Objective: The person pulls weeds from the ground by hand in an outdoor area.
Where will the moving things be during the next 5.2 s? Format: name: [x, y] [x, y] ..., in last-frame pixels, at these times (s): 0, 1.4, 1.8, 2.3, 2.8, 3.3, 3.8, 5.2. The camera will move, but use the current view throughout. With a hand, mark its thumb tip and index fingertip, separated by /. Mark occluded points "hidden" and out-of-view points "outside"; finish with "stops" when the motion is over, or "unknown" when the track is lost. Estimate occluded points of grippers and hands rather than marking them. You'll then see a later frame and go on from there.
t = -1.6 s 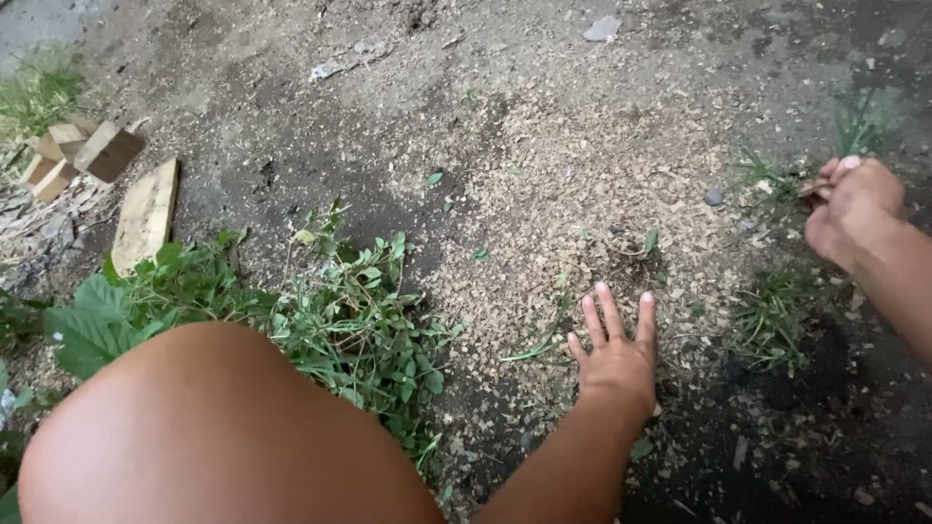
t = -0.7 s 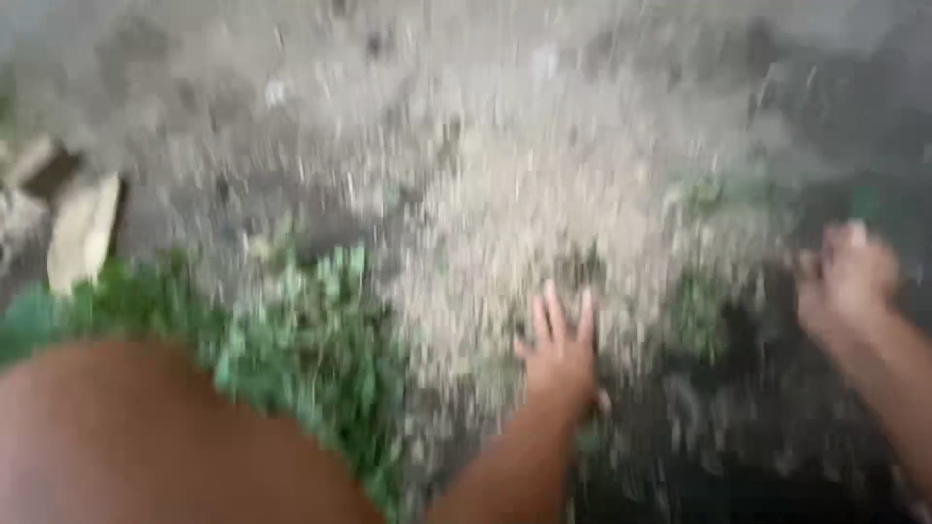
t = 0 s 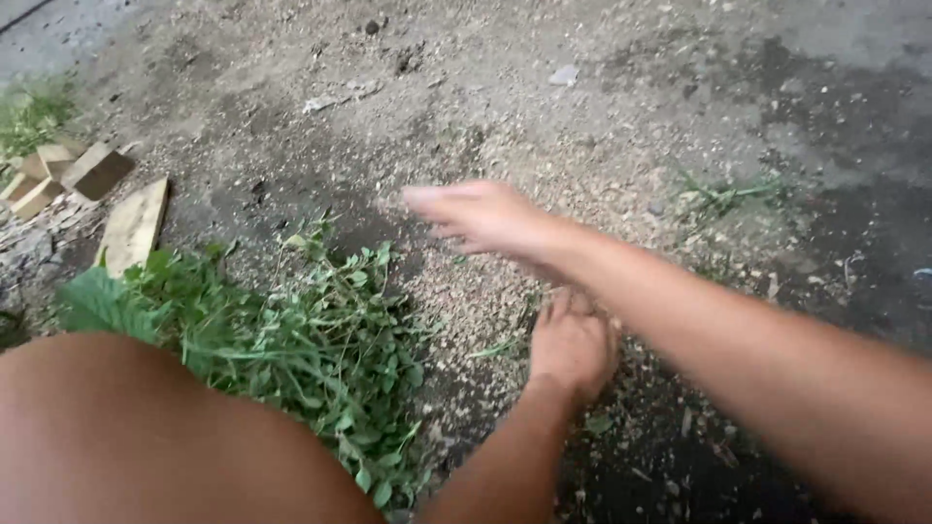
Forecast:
small spiky grass tuft: [725, 195] [690, 202] [699, 192] [676, 197] [692, 199] [688, 199] [682, 190] [705, 182]
left hand: [615, 333]/[599, 305] [591, 348]/[563, 251] stops
right hand: [425, 203]/[423, 209] [720, 219]/[717, 229] [695, 246]/[684, 244] [679, 198]/[695, 215] [711, 198]/[699, 222] [715, 217]/[706, 221] [722, 166]/[713, 171] [697, 174]/[688, 171]

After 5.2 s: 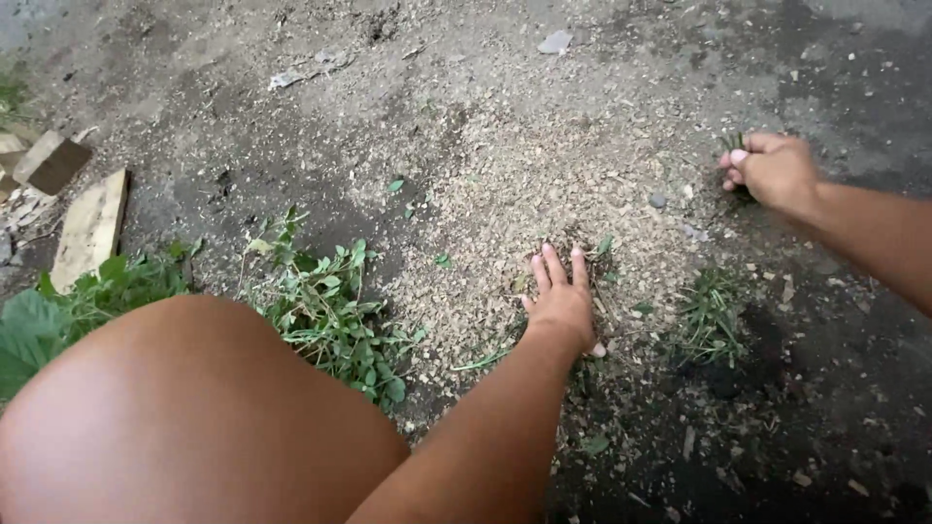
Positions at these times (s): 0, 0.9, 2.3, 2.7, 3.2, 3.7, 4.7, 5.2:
small spiky grass tuft: [737, 163] [757, 188] [757, 188] [757, 188] [757, 188] [757, 188] [757, 188] hidden
left hand: [601, 354]/[572, 247] [600, 365]/[572, 251] [492, 269]/[481, 271] [487, 250]/[489, 247] [644, 271]/[639, 261] [844, 319]/[825, 259] outside outside
right hand: [730, 156]/[719, 152] [742, 298]/[739, 259] [617, 330]/[640, 333] [709, 343]/[755, 369] [721, 337]/[735, 347] outside outside outside

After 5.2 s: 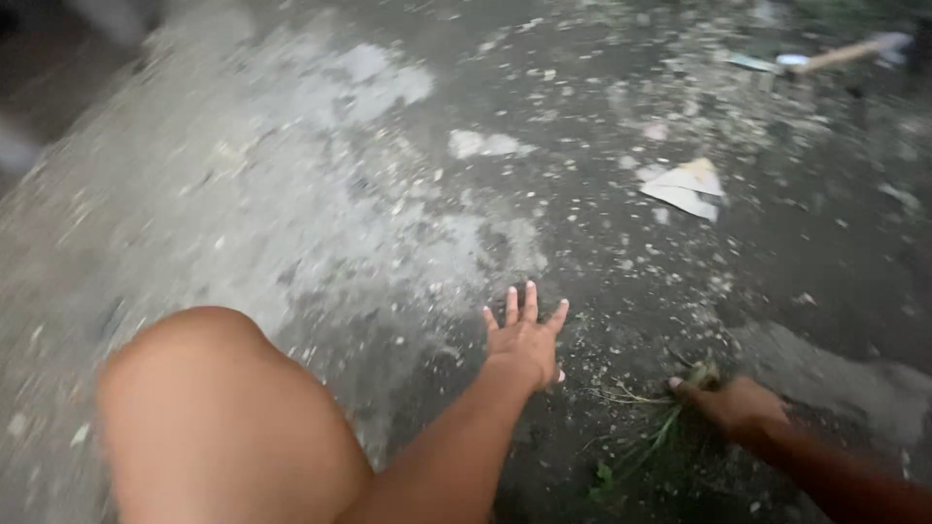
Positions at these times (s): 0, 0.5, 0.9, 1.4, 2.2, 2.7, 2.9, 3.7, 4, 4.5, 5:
long grass clump with roots: [673, 415] [750, 465] [715, 447] [736, 418] [657, 417] [631, 458] [619, 464] [813, 336] outside outside [865, 150]
left hand: [562, 377]/[565, 299] [577, 377]/[602, 296] [553, 378]/[590, 293] [554, 355]/[597, 287] [510, 332]/[507, 323] [515, 366]/[519, 331] [518, 365]/[518, 333] [522, 321]/[522, 291] [533, 200]/[511, 205] outside [489, 65]/[494, 20]
right hand: [683, 383]/[722, 413] [717, 380]/[710, 408] [726, 375]/[714, 386] [748, 375]/[734, 389] [629, 423]/[654, 447] [597, 485]/[625, 488] [591, 509]/[630, 495] [783, 292]/[780, 318] outside outside [841, 85]/[826, 114]

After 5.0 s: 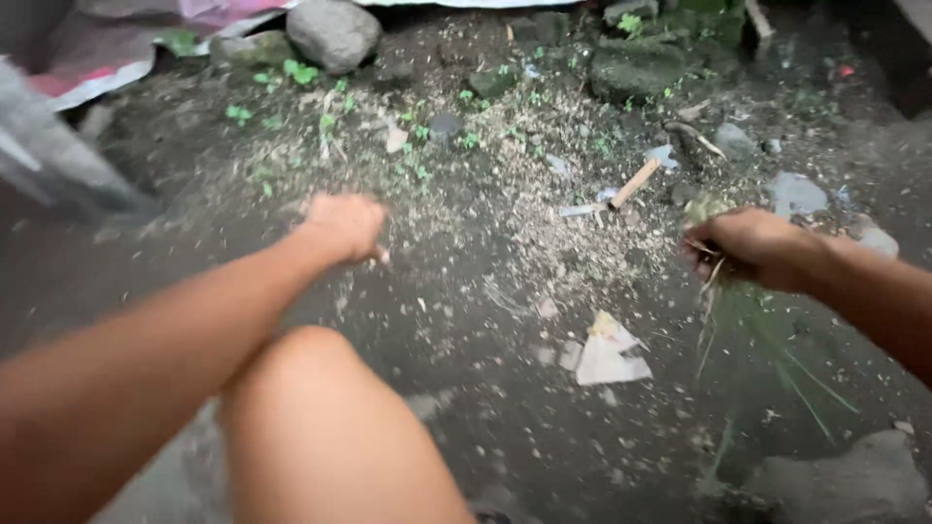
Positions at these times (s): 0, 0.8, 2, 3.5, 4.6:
long grass clump with roots: [735, 291] [718, 262] [628, 199] stops
leafy weed sprig: hidden hidden [538, 252] [541, 240] [597, 58]
left hand: [385, 269]/[379, 226] [558, 253]/[544, 248] [563, 256]/[553, 269] [531, 278]/[521, 197] [405, 209]/[396, 205]
right hand: [691, 231]/[691, 255] [706, 197]/[701, 210] [555, 299]/[538, 299] [549, 280]/[547, 297] [625, 88]/[632, 112]

